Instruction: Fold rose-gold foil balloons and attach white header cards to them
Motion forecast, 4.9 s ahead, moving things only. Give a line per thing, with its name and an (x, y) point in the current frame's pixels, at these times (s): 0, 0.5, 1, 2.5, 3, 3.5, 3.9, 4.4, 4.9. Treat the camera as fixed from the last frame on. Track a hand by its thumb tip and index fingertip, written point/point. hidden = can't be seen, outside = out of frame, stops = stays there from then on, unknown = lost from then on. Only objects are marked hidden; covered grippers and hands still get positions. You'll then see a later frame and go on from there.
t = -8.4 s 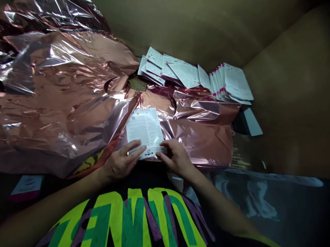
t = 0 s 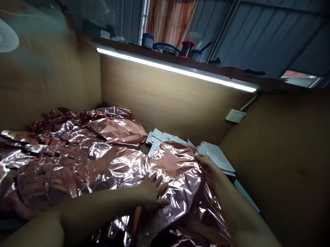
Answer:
rose-gold foil balloon: (170, 184) (146, 189) (117, 194) (123, 188) (151, 199) (150, 196) (153, 199) (155, 204) (153, 198)

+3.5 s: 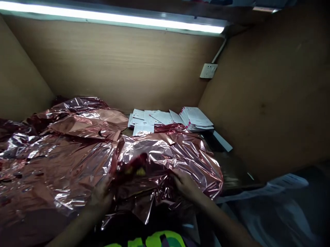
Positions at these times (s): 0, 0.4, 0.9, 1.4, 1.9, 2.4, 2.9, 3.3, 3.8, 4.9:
rose-gold foil balloon: (142, 175) (145, 176) (147, 180) (145, 176) (141, 179) (137, 172) (128, 180) (127, 176) (132, 176) (127, 178)
right hand: (172, 174)/(168, 178) (171, 171)/(172, 177) (175, 188)/(165, 188) (171, 172)/(178, 177) (164, 188)/(157, 175) (164, 160)/(164, 163) (163, 164)/(164, 163) (152, 168)/(145, 157) (155, 171)/(156, 158) (144, 160)/(145, 157)

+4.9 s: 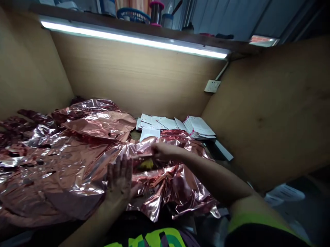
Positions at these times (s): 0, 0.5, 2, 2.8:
rose-gold foil balloon: (138, 172) (145, 175) (151, 173) (145, 168)
left hand: (144, 179)/(134, 158) (143, 191)/(151, 182) (138, 182)/(138, 168) (138, 160)/(134, 156)
right hand: (153, 157)/(155, 155) (148, 174)/(146, 165) (155, 195)/(146, 174) (152, 162)/(151, 161)

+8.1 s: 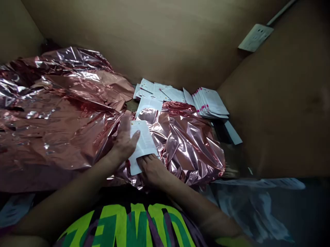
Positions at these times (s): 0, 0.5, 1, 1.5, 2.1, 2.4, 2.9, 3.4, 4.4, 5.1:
white printed card packet: (141, 145) (137, 148) (138, 149) (137, 149) (137, 149) (137, 149) (134, 151) (139, 140) (139, 143) (135, 144)
right hand: (136, 173)/(136, 159) (151, 156)/(149, 155) (149, 157)/(145, 155) (149, 158)/(145, 148) (151, 164)/(145, 153) (174, 180)/(175, 179) (143, 176)/(138, 168) (161, 147)/(156, 144) (142, 167)/(143, 168) (149, 165)/(158, 146)

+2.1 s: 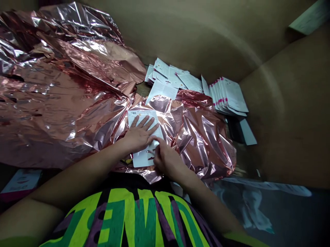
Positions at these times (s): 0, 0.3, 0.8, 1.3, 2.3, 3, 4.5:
white printed card packet: (146, 137) (147, 138) (143, 140) (166, 132) (148, 132) (146, 132) hidden
left hand: (155, 135)/(158, 125) (144, 170)/(154, 147) (130, 168)/(140, 161) (148, 140)/(166, 139) (143, 157)/(143, 157) (130, 158)/(145, 150) (95, 140)/(89, 127)
right hand: (160, 155)/(155, 143) (183, 174)/(183, 172) (152, 166)/(147, 158) (191, 144)/(186, 139) (151, 157)/(151, 157) (158, 155)/(168, 137) (74, 72)/(71, 58)

